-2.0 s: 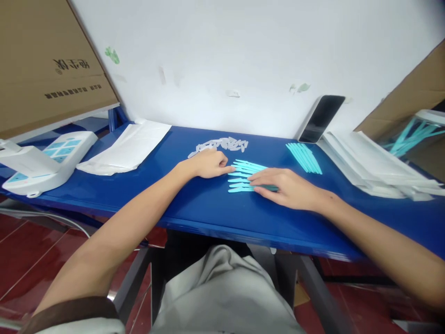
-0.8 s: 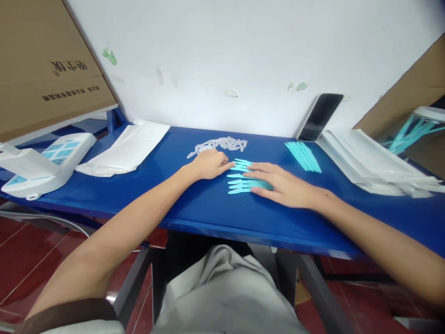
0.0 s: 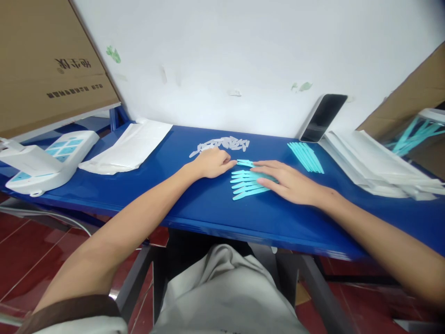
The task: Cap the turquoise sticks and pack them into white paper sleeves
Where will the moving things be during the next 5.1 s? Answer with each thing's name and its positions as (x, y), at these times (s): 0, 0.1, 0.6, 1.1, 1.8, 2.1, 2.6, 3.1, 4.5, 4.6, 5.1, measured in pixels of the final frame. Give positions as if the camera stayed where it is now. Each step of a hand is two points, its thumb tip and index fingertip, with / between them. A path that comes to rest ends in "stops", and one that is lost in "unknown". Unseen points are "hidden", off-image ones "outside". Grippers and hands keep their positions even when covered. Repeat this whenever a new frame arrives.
bunch of turquoise sticks: (250, 184) (250, 184) (250, 181) (257, 179) (262, 178) (261, 180) (254, 178) (252, 179) (260, 165) stops
turquoise stick: hidden hidden hidden hidden hidden (279, 153) (259, 163) hidden hidden hidden hidden
left hand: (237, 163)/(221, 170) (237, 162)/(223, 169) (238, 163)/(236, 162) (241, 163)/(246, 156) (257, 195)/(262, 171) (252, 195)/(262, 174) (232, 148)/(224, 160) (202, 140)/(201, 140) (210, 132)/(210, 142) (216, 139)/(221, 139) (234, 151)/(231, 154)
right hand: (258, 182)/(248, 172) (257, 183)/(248, 173) (255, 186)/(244, 173) (277, 160)/(279, 157) (280, 158)/(281, 160) (276, 159)/(269, 154) (266, 168)/(255, 164) (261, 180)/(249, 172) (263, 171)/(256, 162) (264, 171)/(257, 161) (263, 173)/(260, 171)

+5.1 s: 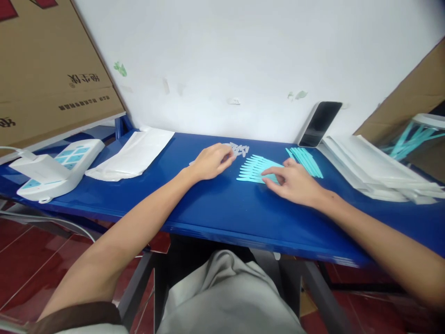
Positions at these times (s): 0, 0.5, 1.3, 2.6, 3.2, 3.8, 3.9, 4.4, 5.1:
turquoise stick: (259, 181) (257, 182) (253, 185) (265, 160) (263, 161) (263, 161) (264, 163) (262, 168) (251, 189)
small translucent cap: hidden hidden hidden (243, 156) (247, 158) (247, 158) (252, 161) (254, 166) (237, 188)
left hand: (234, 157)/(232, 160) (249, 159)/(247, 159) (242, 153)/(221, 168) (246, 148)/(231, 166) (250, 156)/(230, 168) (253, 158)/(235, 171) (255, 159)/(238, 172) (258, 164)/(240, 176) (214, 152)/(215, 154)
right hand: (263, 178)/(260, 177) (261, 186)/(255, 184) (258, 184)/(257, 188) (274, 165)/(264, 156) (273, 167)/(265, 160) (270, 168)/(266, 167) (268, 168)/(264, 168) (266, 171)/(261, 169) (255, 192)/(253, 192)

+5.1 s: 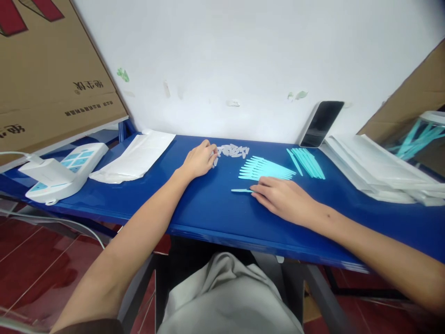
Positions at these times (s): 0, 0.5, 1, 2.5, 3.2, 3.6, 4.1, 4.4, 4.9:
turquoise stick: (251, 191) (260, 194) stops
turquoise stick: hidden (259, 179) (263, 177) (268, 170) (267, 173) (266, 170) (258, 186) (258, 190) (258, 190)
small translucent cap: hidden (224, 163) (234, 167) (247, 166) (254, 173) (258, 170) (235, 186) stops
left hand: (214, 154)/(215, 155) (219, 163)/(217, 165) (229, 165)/(229, 167) (249, 168)/(241, 172) (255, 176)/(238, 183) (256, 169)/(239, 178) (217, 159)/(218, 154) (227, 165)/(225, 164) (225, 167)/(232, 170)
right hand: (254, 194)/(253, 194) (265, 182)/(263, 185) (270, 174)/(273, 178) (270, 171)/(264, 168) (268, 176)/(260, 171) (260, 176)/(254, 174) (264, 181)/(253, 178) (264, 184)/(256, 184) (261, 188)/(254, 190)

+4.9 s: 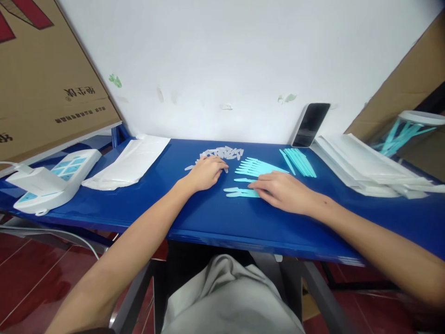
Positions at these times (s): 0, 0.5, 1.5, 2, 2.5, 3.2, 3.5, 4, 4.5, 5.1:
turquoise stick: (254, 181) (255, 185) (257, 173) (258, 171) (258, 171) (257, 175) (255, 180) (251, 180) (254, 187) (254, 187)
small translucent cap: (225, 170) (230, 173) (237, 168) (238, 167) (240, 169) (241, 174) (247, 179) (235, 176) (232, 183) (232, 183)
left hand: (220, 169)/(228, 172) (224, 172)/(226, 174) (242, 166)/(234, 168) (240, 166)/(236, 167) (243, 168)/(237, 169) (244, 177)/(238, 178) (248, 180)/(242, 184) (220, 164)/(219, 162) (212, 166)/(217, 165) (220, 167)/(222, 170)
right hand: (256, 189)/(250, 191) (261, 183)/(259, 187) (260, 175)/(257, 174) (262, 172)/(260, 171) (262, 173)/(259, 171) (263, 174)/(261, 175) (256, 179)/(256, 182) (254, 181)/(247, 180) (262, 177)/(262, 180) (264, 179)/(263, 181)

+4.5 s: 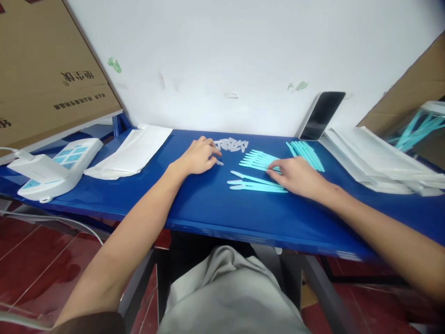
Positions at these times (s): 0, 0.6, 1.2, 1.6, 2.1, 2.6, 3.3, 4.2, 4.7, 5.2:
turquoise stick: (261, 168) (260, 172) (262, 165) (261, 164) (263, 164) (263, 166) (264, 165) (255, 174) (257, 177) (257, 177)
small translucent cap: (219, 162) (227, 162) (233, 162) (237, 160) (243, 160) (244, 166) (236, 168) (240, 169) (236, 172) (236, 172)
left hand: (215, 157)/(220, 157) (224, 158)/(225, 162) (229, 163)/(229, 163) (236, 161)/(237, 161) (248, 161)/(244, 164) (247, 168)/(243, 171) (239, 173)/(239, 170) (233, 163)/(239, 160) (212, 157)/(216, 153) (222, 160)/(227, 161)
right hand: (267, 170)/(267, 173) (269, 172)/(268, 174) (272, 167)/(268, 168) (270, 163)/(268, 164) (269, 162)/(269, 161) (270, 164)/(270, 165) (271, 164)/(266, 163) (256, 177)/(247, 177) (268, 169)/(259, 170) (268, 172)/(259, 170)

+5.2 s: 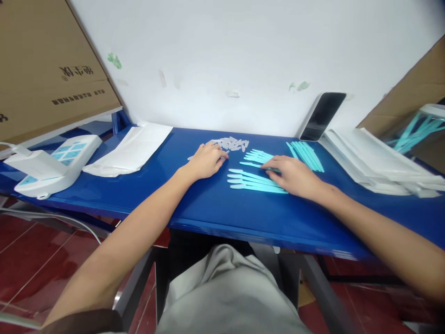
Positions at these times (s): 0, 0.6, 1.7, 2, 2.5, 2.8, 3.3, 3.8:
turquoise stick: (259, 166) (262, 168) (261, 161) (263, 161) (264, 161) (265, 158) (259, 161) (253, 173)
small translucent cap: (227, 156) (228, 157) (244, 158) (249, 159) (249, 158) (249, 157) (251, 158) (237, 168)
left hand: (222, 159)/(227, 160) (224, 158)/(229, 161) (245, 160)/(237, 160) (251, 162)/(248, 161) (247, 162)/(249, 161) (247, 159)/(249, 161) (250, 152)/(245, 163) (229, 153)/(226, 154)
right hand: (268, 171)/(259, 170) (270, 169)/(260, 169) (269, 161)/(265, 165) (269, 162)/(264, 165) (272, 162)/(265, 162) (274, 161)/(267, 161) (264, 164)/(254, 162) (256, 171)/(247, 173)

